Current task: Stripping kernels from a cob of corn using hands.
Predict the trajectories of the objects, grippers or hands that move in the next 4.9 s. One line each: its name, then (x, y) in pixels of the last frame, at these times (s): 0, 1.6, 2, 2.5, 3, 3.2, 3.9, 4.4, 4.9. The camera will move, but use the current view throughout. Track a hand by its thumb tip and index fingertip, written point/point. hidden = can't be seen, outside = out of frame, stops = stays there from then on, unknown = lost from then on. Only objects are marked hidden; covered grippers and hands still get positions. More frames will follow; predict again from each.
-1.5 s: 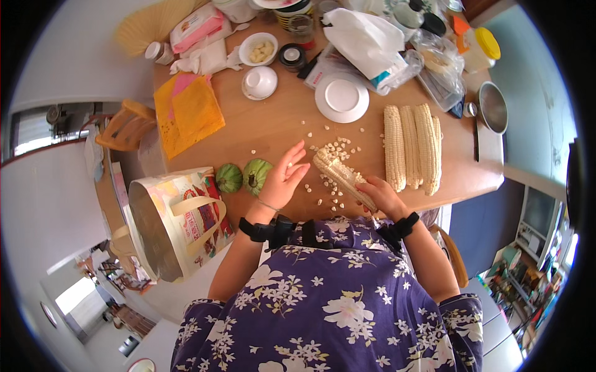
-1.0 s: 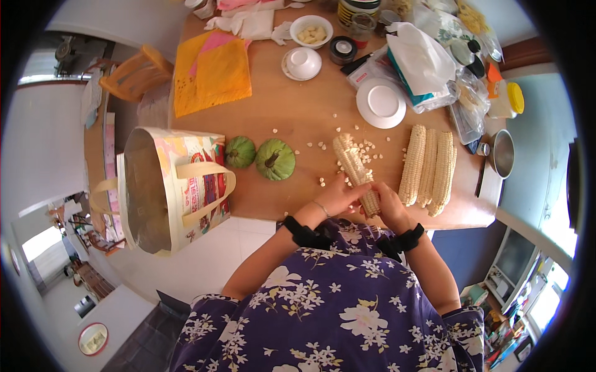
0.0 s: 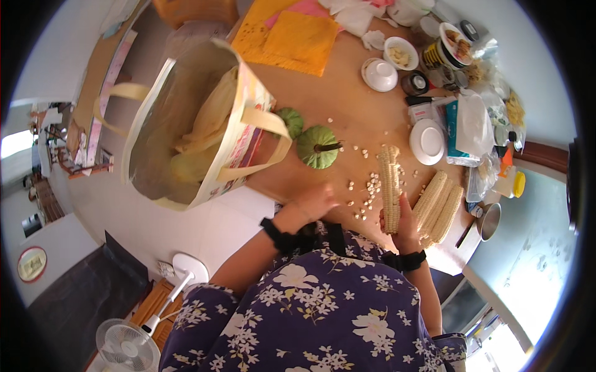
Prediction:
partly stripped corn cob: (390, 189) (384, 184) (383, 184) (381, 188) (382, 190) (381, 190) (380, 193) (379, 191) (376, 189)
left hand: (337, 204)/(328, 199) (392, 194)/(385, 198) (391, 185)/(383, 191) (391, 194)/(382, 202) (386, 194)/(376, 209) (392, 200)/(376, 211) (388, 203)/(373, 215) (389, 206)/(375, 214) (389, 193)/(376, 208)
right hand: (406, 194)/(386, 205) (395, 193)/(380, 192) (398, 191)/(379, 191) (395, 194)/(377, 194) (393, 196)/(374, 199) (391, 196)/(373, 198) (388, 195)/(369, 197) (390, 195)/(373, 195) (382, 202)/(381, 196)

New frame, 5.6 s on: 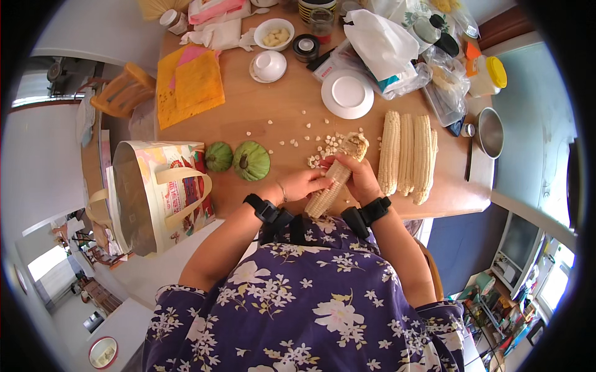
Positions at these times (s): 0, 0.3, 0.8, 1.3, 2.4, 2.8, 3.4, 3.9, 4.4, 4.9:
partly stripped corn cob: (337, 175) (345, 170) (347, 175) (349, 174) (352, 177) (352, 179) (353, 176) (358, 176) stops
left hand: (332, 181)/(334, 184) (340, 176)/(338, 171) (337, 168)/(334, 173) (349, 175)/(344, 167) (337, 176)/(341, 183) (338, 171)/(340, 183) (338, 176)/(343, 184) (343, 177)/(349, 183) (339, 172)/(336, 177) (344, 178)/(343, 183)
right hand: (341, 153)/(331, 156) (345, 158)/(346, 153) (351, 163)/(346, 160) (350, 164)/(351, 160) (358, 164)/(353, 163) (357, 166)/(354, 165) (362, 163)/(357, 161) (366, 163)/(361, 160) (364, 163)/(359, 160) (371, 162)/(366, 154)

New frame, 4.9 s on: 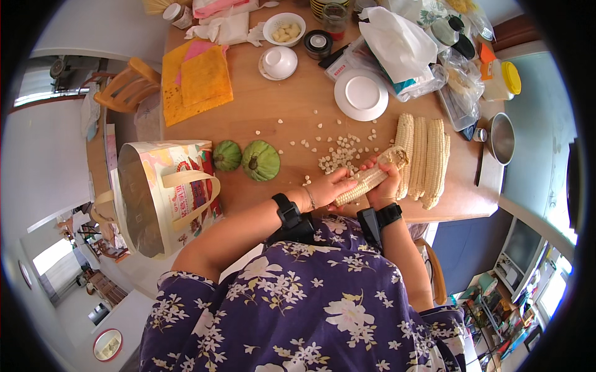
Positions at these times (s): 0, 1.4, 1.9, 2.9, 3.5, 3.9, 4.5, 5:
right hand: (383, 165)/(378, 157) (372, 159)/(368, 159) (370, 158)/(366, 159) (367, 157)/(363, 159) (368, 157)/(364, 159) (364, 159)/(360, 161) (361, 159)/(361, 158) (362, 157)/(362, 157)

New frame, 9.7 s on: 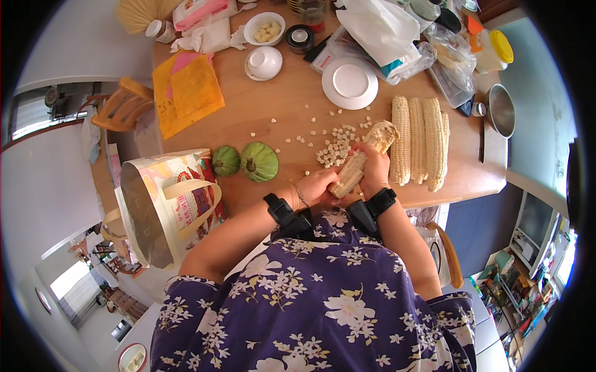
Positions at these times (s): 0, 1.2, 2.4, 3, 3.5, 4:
partly stripped corn cob: (363, 160) (371, 157) (374, 156) (375, 157) (375, 157) (385, 151)
left hand: (339, 176)/(352, 175) (348, 174)/(357, 168) (342, 171)/(358, 170) (347, 170)/(354, 170) (342, 170)/(357, 170) (349, 164)/(355, 160)
right hand: (359, 145)/(362, 144) (369, 143)/(369, 144) (373, 141)/(374, 142) (373, 142)/(375, 141) (375, 141)/(375, 141) (385, 137)/(391, 136)

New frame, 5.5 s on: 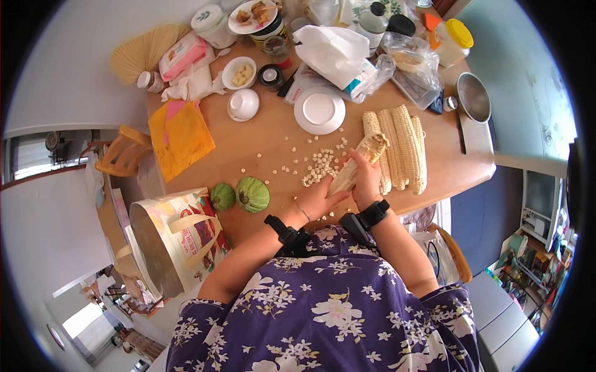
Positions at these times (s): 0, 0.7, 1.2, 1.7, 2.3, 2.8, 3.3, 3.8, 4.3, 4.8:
left hand: (346, 194)/(336, 184) (341, 179)/(344, 190) (329, 173)/(339, 180) (333, 184)/(336, 186) (346, 182)/(342, 173) (340, 175)/(340, 176) (334, 172)/(336, 174) (332, 173)/(337, 174) (340, 180)/(341, 179) (332, 176)/(335, 175)
right hand: (353, 153)/(357, 153) (348, 155)/(350, 157) (347, 152)/(350, 153) (356, 150)/(352, 151) (345, 152)/(345, 151) (340, 154)/(344, 152) (337, 156)/(344, 155) (344, 152)/(345, 152) stops

